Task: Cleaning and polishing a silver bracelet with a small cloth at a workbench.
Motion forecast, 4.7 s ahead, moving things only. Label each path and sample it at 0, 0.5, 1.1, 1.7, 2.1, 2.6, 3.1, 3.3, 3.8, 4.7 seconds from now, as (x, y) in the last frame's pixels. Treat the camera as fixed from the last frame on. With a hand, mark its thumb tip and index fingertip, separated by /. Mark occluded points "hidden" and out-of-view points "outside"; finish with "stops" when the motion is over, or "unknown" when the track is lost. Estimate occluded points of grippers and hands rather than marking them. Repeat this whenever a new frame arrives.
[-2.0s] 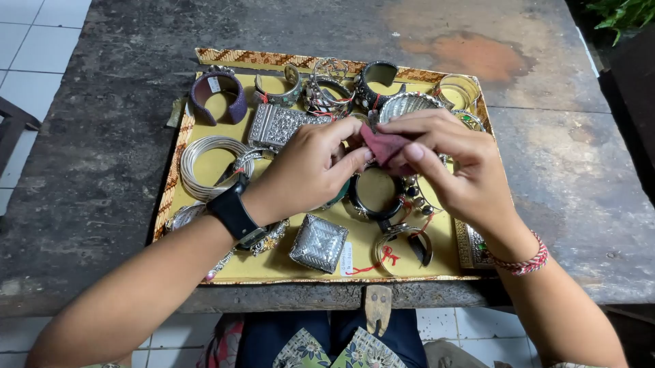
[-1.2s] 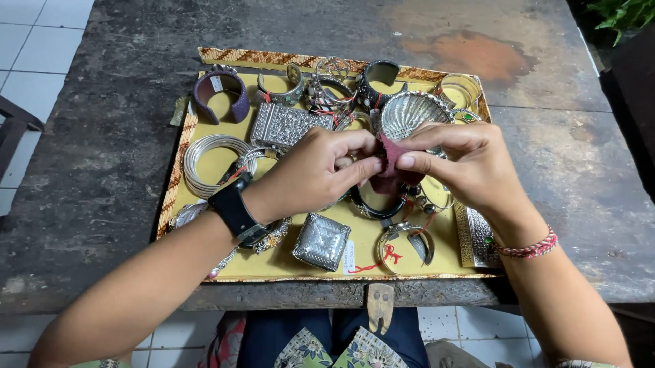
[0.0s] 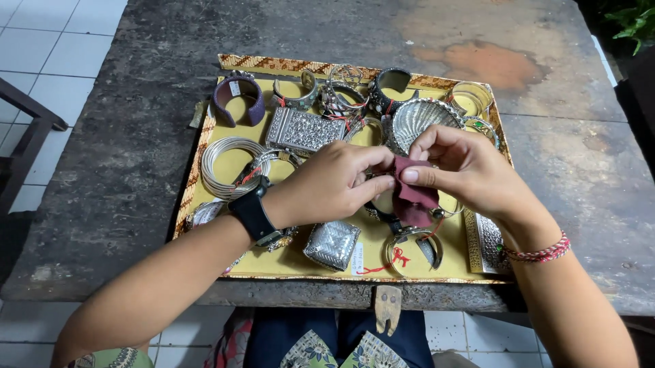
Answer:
small maroon polishing cloth: (413, 192) (409, 193) (403, 187) (409, 183) (401, 184) (409, 182) (401, 179) (399, 180) (422, 130) (405, 173)
silver bracelet with turquoise stones: (385, 174) (385, 176) (384, 171) (401, 167) (388, 170) (387, 170) (387, 165) (389, 163) (394, 171) (387, 177)
left hand: (394, 185)/(390, 176) (394, 182)/(388, 173) (392, 176)/(390, 178) (392, 171)/(397, 177) (386, 165)/(392, 170) (383, 160)/(395, 173) (380, 155)/(395, 167) (377, 154)/(393, 167) (379, 159)/(396, 168) (382, 159)/(399, 167)
right hand: (406, 175)/(414, 166) (406, 178)/(407, 166) (412, 177)/(406, 161) (424, 164)/(416, 156) (411, 175)/(404, 162) (391, 173)/(402, 163) (397, 161)/(397, 153) (402, 152)/(393, 146) (434, 113)/(427, 123) (397, 165)/(399, 149)

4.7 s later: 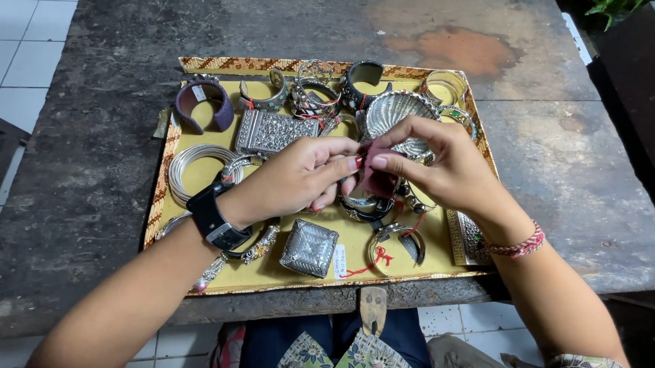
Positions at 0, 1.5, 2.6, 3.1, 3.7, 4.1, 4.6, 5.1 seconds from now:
small maroon polishing cloth: (381, 173) (387, 179) (387, 192) (385, 183) (386, 190) (386, 186) (396, 179) (387, 158)
silver bracelet with turquoise stones: (362, 179) (363, 172) (362, 182) (365, 177) (365, 177) (364, 175) (375, 169) (359, 160)
left hand: (355, 160)/(374, 167) (360, 176)/(374, 172) (371, 188)/(368, 179) (374, 194)/(362, 183) (373, 197)/(362, 183) (374, 198)/(356, 187) (371, 173)/(376, 164) (364, 166)/(370, 151)
right hand: (371, 165)/(373, 148) (378, 177)/(375, 166) (394, 180)/(387, 184) (379, 185)/(379, 185) (377, 196)/(378, 193) (373, 195)/(376, 191) (398, 160)/(395, 168) (383, 156)/(379, 148)

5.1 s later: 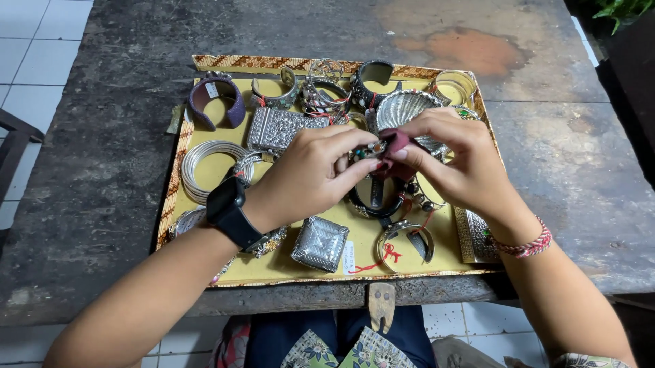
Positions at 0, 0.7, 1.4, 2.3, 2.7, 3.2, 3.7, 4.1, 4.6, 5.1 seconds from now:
small maroon polishing cloth: (395, 153) (399, 173) (393, 151) (397, 174) (393, 170) (399, 177) (399, 179) (396, 176) (400, 174) (444, 103)
silver bracelet with turquoise stones: (367, 155) (373, 158) (375, 155) (375, 163) (372, 164) (371, 170) (372, 171) (373, 169) (377, 164) (385, 147)
left hand: (373, 161)/(379, 147) (367, 146)/(387, 141) (361, 145)/(374, 145) (371, 162)/(378, 166) (374, 169)/(375, 168) (375, 174)/(381, 168) (374, 175)/(385, 172) (372, 175)/(380, 173) (377, 171)/(382, 169) (371, 160)/(370, 153)
right hand: (391, 152)/(388, 143) (391, 153)/(391, 149) (396, 154)/(384, 140) (382, 174)/(380, 168) (385, 167)/(387, 156) (386, 179)/(386, 171) (387, 169)/(388, 176) (382, 174)/(386, 171) (390, 160)/(391, 170) (470, 83)/(444, 83)

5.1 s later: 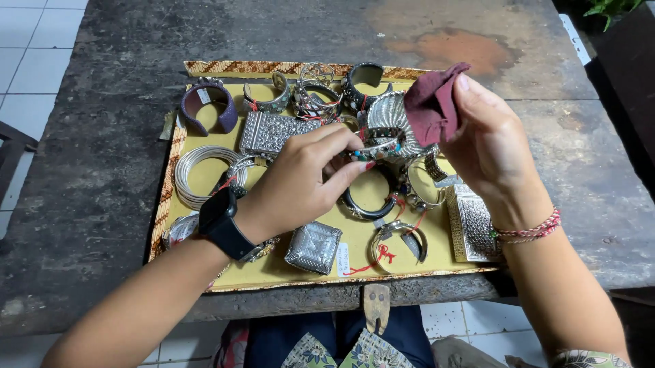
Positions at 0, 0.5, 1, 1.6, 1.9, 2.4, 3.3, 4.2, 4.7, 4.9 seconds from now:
small maroon polishing cloth: (434, 104) (421, 126) (397, 128) (389, 158) (384, 171) (377, 169) (389, 171) (402, 187) (390, 198) (407, 191)
silver bracelet with turquoise stones: (377, 149) (371, 151) (367, 156) (363, 158) (365, 176) (361, 170) (372, 156) (375, 171) (369, 180) (377, 178)
left hand: (362, 162)/(362, 155) (358, 150)/(350, 171) (348, 133)/(355, 161) (349, 146)/(356, 159) (361, 158)/(369, 173) (359, 168)/(359, 181) (355, 155)/(366, 159) (366, 170)/(376, 170) (368, 185)/(382, 181) (373, 179)/(379, 179)
right hand: (459, 84)/(434, 85) (419, 107)/(414, 109) (404, 138)/(398, 121) (386, 145)/(383, 131) (378, 157)/(375, 146) (374, 157)/(369, 147) (391, 149)/(377, 149) (407, 174)/(398, 170) (389, 196)/(392, 194) (408, 193)/(400, 189)

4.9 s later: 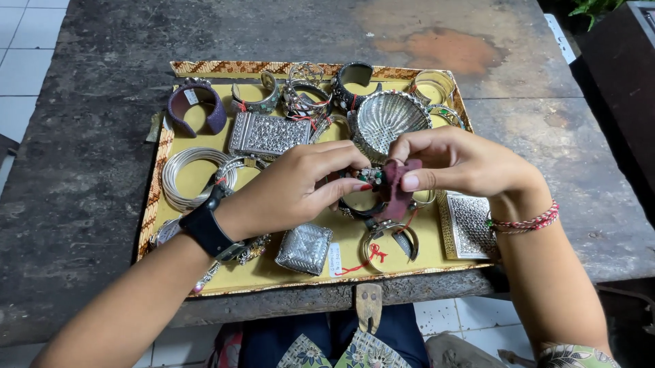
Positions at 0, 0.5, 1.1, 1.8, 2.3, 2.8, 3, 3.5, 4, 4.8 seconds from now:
small maroon polishing cloth: (397, 190) (375, 177) (376, 167) (375, 167) (373, 166) (372, 146) (374, 157) (372, 162) (371, 164) (379, 157)
silver bracelet with turquoise stones: (367, 177) (350, 167) (353, 170) (356, 174) (357, 180) (354, 165) (358, 175) (359, 181) (359, 181) (362, 176)
left hand: (363, 178)/(369, 178) (356, 168)/(352, 175) (353, 162)/(356, 179) (356, 156)/(353, 183) (353, 153)/(350, 183) (343, 143)/(351, 168) (348, 152)/(350, 179) (350, 161)/(354, 184) (349, 159)/(353, 184) (350, 157)/(355, 178)
right hand: (398, 192)/(391, 188) (370, 172)/(367, 167) (372, 155)/(366, 143) (375, 152)/(371, 147) (374, 155)/(375, 151) (377, 154)/(367, 130) (373, 159)/(372, 145) (371, 165)/(373, 151) (372, 171)/(376, 155) (374, 163)/(373, 149)

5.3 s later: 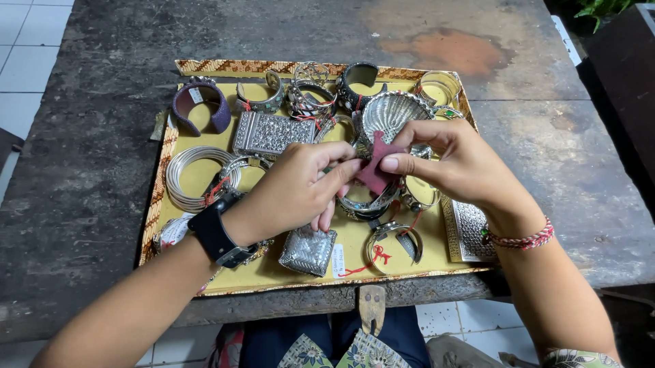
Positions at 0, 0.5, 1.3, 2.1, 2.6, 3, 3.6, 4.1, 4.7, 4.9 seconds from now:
small maroon polishing cloth: (379, 166) (376, 172) (375, 162) (375, 162) (380, 142) (375, 159) (376, 162) (374, 168) (374, 168) (373, 148)
silver bracelet with turquoise stones: (365, 185) (364, 187) (365, 175) (361, 176) (361, 162) (364, 175) (366, 180) (362, 181) (361, 181) (357, 163)
left hand: (357, 162)/(360, 183) (352, 164)/(362, 181) (354, 153)/(351, 180) (353, 155)/(352, 179) (347, 136)/(351, 164) (357, 156)/(359, 177) (359, 160)/(358, 183) (358, 160)/(354, 185) (355, 160)/(356, 179) (348, 141)/(353, 165)
right hand: (380, 169)/(379, 160) (378, 174)/(380, 170) (375, 155)/(366, 151) (387, 156)/(363, 147) (388, 144)/(365, 124) (379, 159)/(375, 155) (378, 161)/(379, 159) (374, 164)/(375, 163) (372, 161)/(370, 160) (380, 149)/(367, 142)

